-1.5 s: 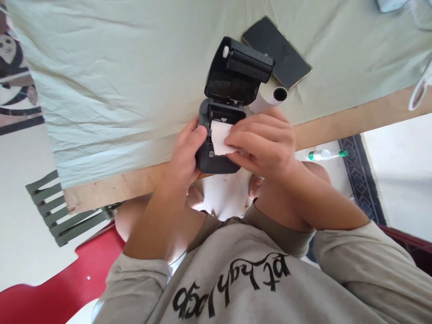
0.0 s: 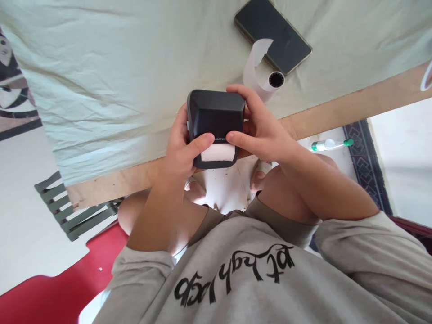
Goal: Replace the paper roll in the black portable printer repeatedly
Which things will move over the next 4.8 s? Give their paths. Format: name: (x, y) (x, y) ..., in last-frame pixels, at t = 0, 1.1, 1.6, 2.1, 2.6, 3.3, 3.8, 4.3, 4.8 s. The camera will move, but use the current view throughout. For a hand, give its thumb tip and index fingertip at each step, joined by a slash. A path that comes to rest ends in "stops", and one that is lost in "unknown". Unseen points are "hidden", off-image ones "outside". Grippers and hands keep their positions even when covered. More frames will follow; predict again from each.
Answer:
black portable printer: (216, 128) (215, 114) (224, 125) (222, 119) stops
thick white paper roll with small core: (218, 151) (218, 122) (226, 140) (353, 60) (321, 70) (325, 60) stops
thin white paper roll with wide black core: (268, 86) (268, 86) (268, 86) (268, 86) (268, 86) (273, 77) (272, 91) (276, 93) (284, 102)
left hand: (213, 133)/(206, 108) (190, 110)/(202, 98) (205, 126)/(216, 109) (200, 118)/(211, 105) (200, 120)/(214, 108) (198, 116)/(212, 106) stops
right hand: (225, 137)/(224, 90) (243, 97)/(237, 95) (233, 134)/(221, 120) (345, 51)/(326, 54) (308, 86)/(337, 42) (259, 96)/(281, 42) (278, 84)/(279, 65) (283, 76)/(273, 71) (294, 68)/(270, 82)

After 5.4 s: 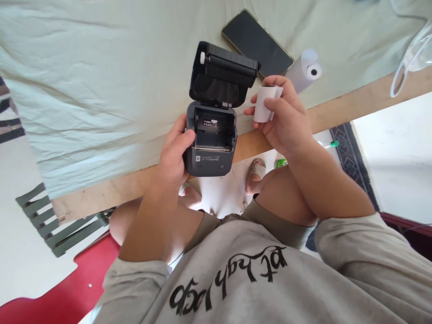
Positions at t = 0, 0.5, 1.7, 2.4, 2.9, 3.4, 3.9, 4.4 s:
black portable printer: (213, 126) (211, 131) (210, 137) (207, 136) (206, 136) (210, 132) (210, 126) (216, 135)
thin white paper roll with wide black core: (267, 103) hidden (214, 159) (209, 156) (210, 157) (210, 153) (210, 138) (219, 150)
left hand: (192, 124)/(205, 116) (188, 123)/(204, 116) (207, 152)/(194, 108) (176, 119)/(191, 106) (176, 116)/(193, 109) (178, 118)/(193, 104) (187, 125)/(195, 102) (202, 133)/(208, 112)

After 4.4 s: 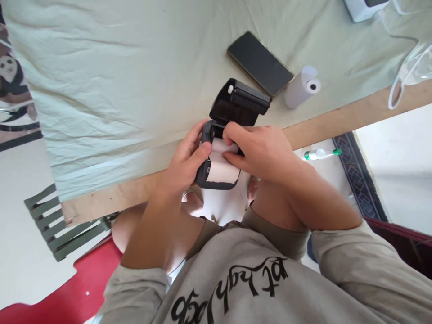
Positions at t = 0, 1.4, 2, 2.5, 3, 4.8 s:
black portable printer: (221, 144) (221, 135) (220, 136) (221, 135) (218, 135) (218, 146)
thick white paper roll with small core: (302, 89) (300, 87) (324, 81) (315, 87) (255, 123) (219, 169)
thin white paper roll with wide black core: (223, 157) (262, 109) stops
left hand: (209, 142)/(214, 122) (201, 134)/(209, 116) (202, 131)/(212, 115) (203, 132)/(212, 117) (203, 130)/(209, 118) (213, 150)/(204, 121)
right hand: (231, 151)/(229, 144) (290, 100)/(302, 75) (327, 74)/(339, 65) (317, 78)/(315, 75) (248, 142)/(245, 92) (221, 158)/(219, 127)

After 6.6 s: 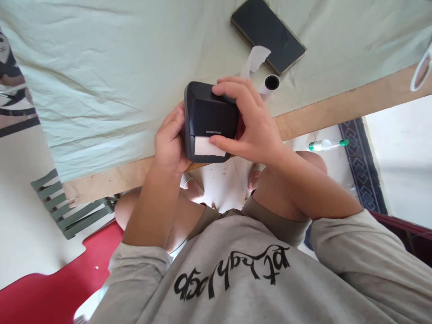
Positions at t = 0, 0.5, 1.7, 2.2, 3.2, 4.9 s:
black portable printer: (210, 121) (212, 104) (214, 109) stops
thick white paper roll with small core: (209, 146) (216, 118) (328, 64) (309, 66) stops
left hand: (177, 98)/(200, 105) (189, 106)/(203, 104) (193, 106)/(207, 112) stops
right hand: (211, 137)/(208, 92) (247, 82)/(248, 89) (279, 77)/(281, 59) (267, 104)/(275, 59) (253, 98)/(259, 74) unknown

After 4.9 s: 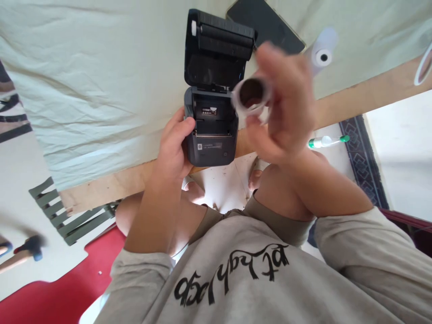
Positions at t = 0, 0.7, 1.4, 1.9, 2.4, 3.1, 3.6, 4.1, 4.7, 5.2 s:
black portable printer: (212, 110) (210, 109) (213, 126) (213, 128) (213, 128) (213, 127) (212, 126) (214, 117) (214, 111) (218, 117)
thin white paper roll with wide black core: hidden (217, 122) (217, 146) (217, 155) (216, 152) (216, 150) (215, 151) (217, 131) (215, 128) (217, 139)
left hand: (192, 111)/(205, 111) (185, 110)/(201, 111) (215, 141)/(173, 85) (207, 136)/(203, 111) (199, 121)/(205, 109) (179, 106)/(202, 111) (185, 106)/(199, 104) (185, 110)/(200, 97) (196, 119)/(203, 101) (196, 121)/(207, 109)

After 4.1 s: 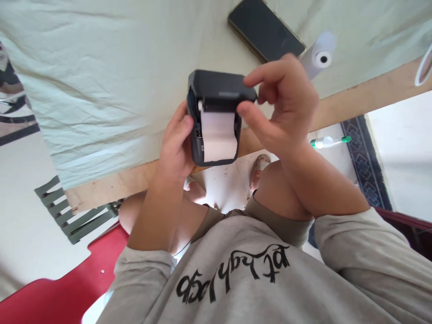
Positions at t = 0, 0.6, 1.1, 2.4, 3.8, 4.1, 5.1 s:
thick white paper roll with small core: (318, 57) (318, 57) (318, 57) (318, 57) (341, 56) (334, 55) (243, 85)
thin white paper roll with wide black core: (219, 131) (216, 128) (219, 139) (288, 75) (262, 93) (262, 93) hidden
left hand: (188, 111)/(203, 99) (199, 119)/(205, 102) (199, 122)/(210, 110) (197, 117)/(206, 110) stops
right hand: (238, 107)/(239, 93) (227, 120)/(218, 118) (226, 132)/(216, 123) (271, 94)/(282, 66) (332, 57)/(355, 29) (342, 51)/(339, 50) (240, 99)/(248, 50)

